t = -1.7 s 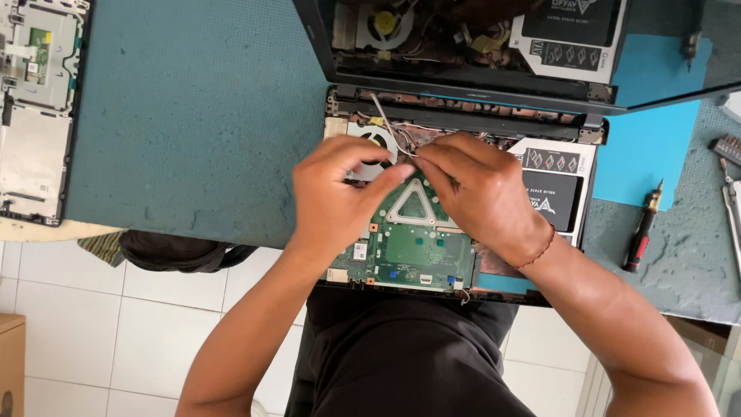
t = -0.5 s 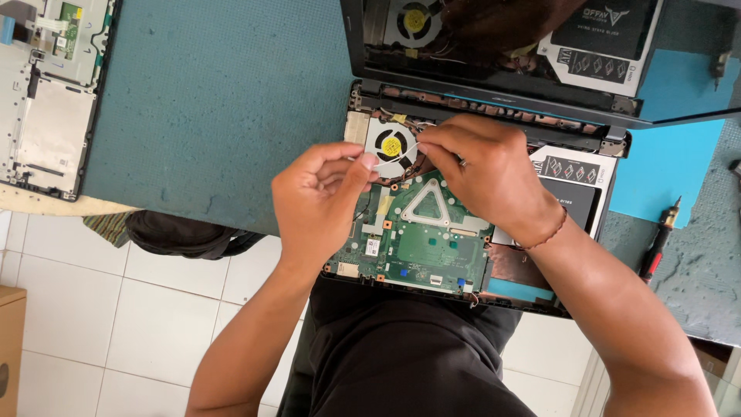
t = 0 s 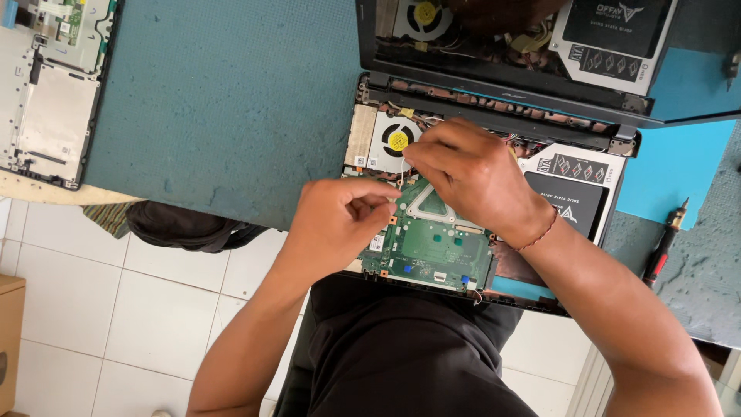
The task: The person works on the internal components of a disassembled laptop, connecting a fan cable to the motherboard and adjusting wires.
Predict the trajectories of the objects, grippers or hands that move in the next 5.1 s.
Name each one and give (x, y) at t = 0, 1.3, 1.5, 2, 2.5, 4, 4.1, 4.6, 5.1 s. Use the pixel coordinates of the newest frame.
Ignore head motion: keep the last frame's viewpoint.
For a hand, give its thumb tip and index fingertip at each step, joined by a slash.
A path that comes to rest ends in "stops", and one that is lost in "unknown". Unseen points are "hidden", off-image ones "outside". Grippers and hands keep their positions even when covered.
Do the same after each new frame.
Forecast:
thin white and black cable with yellow tape: (402, 176) (400, 193) (399, 195) (404, 186) (409, 181) (397, 190) (397, 189) (399, 189) (395, 182)
left hand: (393, 206)/(402, 199) (385, 216)/(390, 205) (390, 216)/(393, 195) (410, 205)/(410, 166) (400, 195)/(403, 155) (367, 198)/(371, 203) (359, 199)/(367, 204) (371, 201)/(369, 206) (363, 194)/(362, 200)
right hand: (412, 152)/(411, 160) (440, 164)/(433, 168) (430, 158)/(429, 168) (420, 163)/(418, 169) (459, 140)/(441, 134) (443, 159)/(432, 168) (452, 159)/(432, 168) (455, 151)/(431, 164) (450, 145)/(431, 159)

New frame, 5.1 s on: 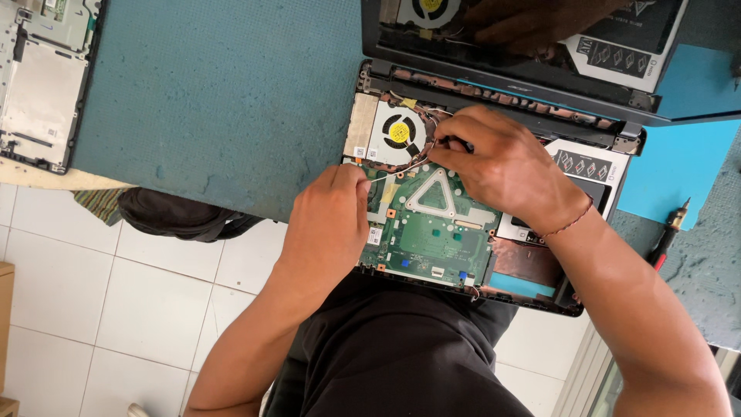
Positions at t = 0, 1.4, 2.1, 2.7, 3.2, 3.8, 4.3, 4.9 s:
thin white and black cable with yellow tape: (394, 175) (391, 174) (390, 173) (389, 174) (387, 174) (382, 185) (372, 185) (382, 190)
left hand: (361, 186)/(360, 192) (332, 195)/(352, 186) (331, 196)/(352, 187) (352, 185)/(350, 184) (358, 179)/(352, 180) (373, 192)/(366, 211) (365, 188)/(367, 203) (374, 207)/(376, 218)
right hand: (452, 138)/(432, 152) (439, 157)/(423, 162) (438, 157)/(418, 165) (445, 154)/(426, 159) (442, 159)/(424, 166) (409, 183)/(396, 187) (382, 179)/(384, 189) (389, 180)/(377, 175)

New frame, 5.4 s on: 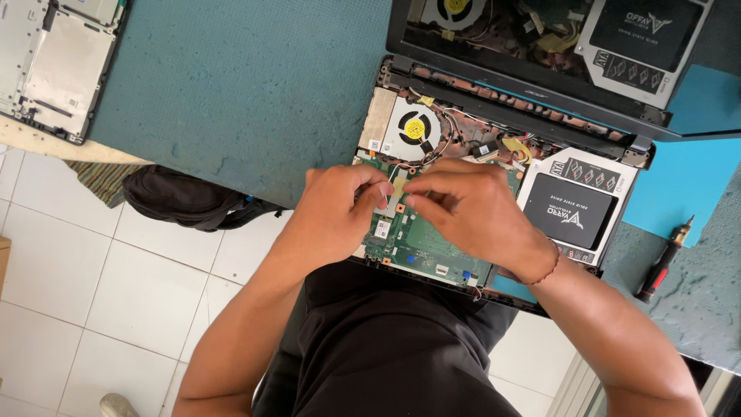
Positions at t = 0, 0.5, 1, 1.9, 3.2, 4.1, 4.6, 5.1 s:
left hand: (388, 185)/(392, 203) (388, 183)/(397, 194) (386, 186)/(396, 196) (389, 185)/(395, 177) (394, 189)/(378, 183) (391, 243)/(377, 235) stops
right hand: (414, 195)/(402, 193) (402, 206)/(395, 208) (402, 208)/(395, 208) (402, 222)/(393, 218) (388, 213)/(389, 217) stops

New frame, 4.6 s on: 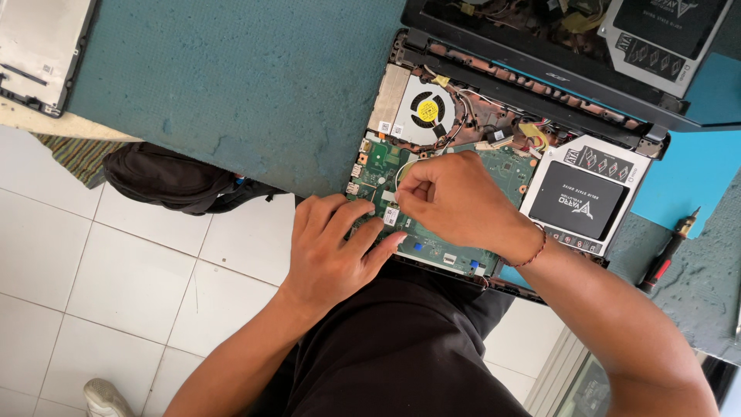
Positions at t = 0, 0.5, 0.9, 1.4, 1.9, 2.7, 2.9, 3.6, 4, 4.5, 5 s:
left hand: (405, 233)/(377, 228) (405, 230)/(382, 225) (408, 226)/(389, 219) (416, 231)/(399, 213) stops
right hand: (397, 196)/(404, 206) (397, 196)/(404, 206) (397, 196)/(406, 208) (396, 197)/(407, 207) (398, 195)/(407, 204) (405, 194)/(406, 199) (422, 179)/(407, 183) (417, 148)/(416, 160) (445, 134)/(443, 149) (452, 131)/(445, 141) (447, 134)/(455, 138)

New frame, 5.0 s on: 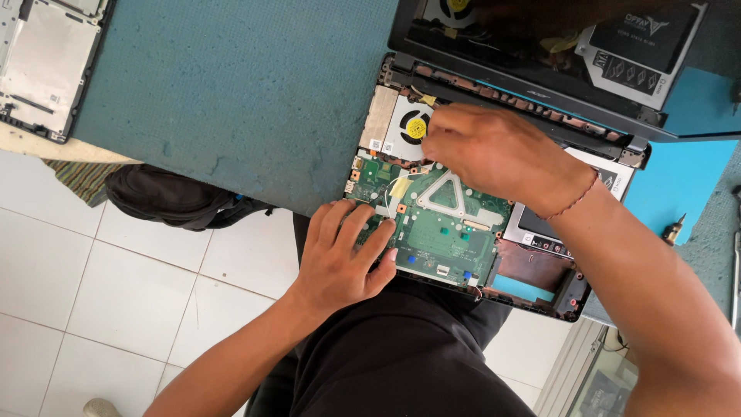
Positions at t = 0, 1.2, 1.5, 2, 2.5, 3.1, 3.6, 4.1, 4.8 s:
thin white and black cable with yellow tape: (393, 183) (391, 178) (402, 163) (410, 167) (321, 190) (369, 184) (381, 188) (383, 190) (380, 196)
left hand: (392, 249)/(392, 224) (392, 242)/(392, 220) (401, 245)/(383, 228) (406, 262)/(391, 229) (337, 263)/(323, 242) (387, 259)/(376, 225) (399, 262)/(386, 230) stops
right hand: (433, 152)/(441, 155) (429, 160)/(429, 157) (426, 161)/(430, 153) (503, 157)/(500, 146) (599, 196)/(603, 191) (407, 193)/(398, 193) (428, 181)/(400, 189) (420, 176)/(404, 186) (417, 200)/(391, 217)

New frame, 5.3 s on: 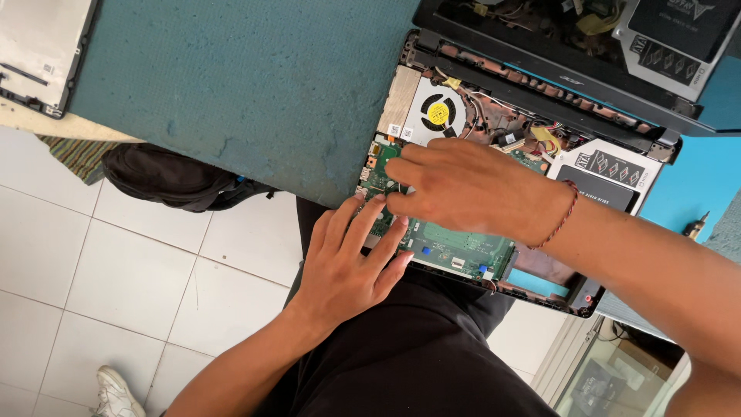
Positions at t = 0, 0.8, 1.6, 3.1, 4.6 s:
right hand: (418, 186)/(415, 200) (421, 194)/(416, 204) (415, 197)/(409, 202) stops

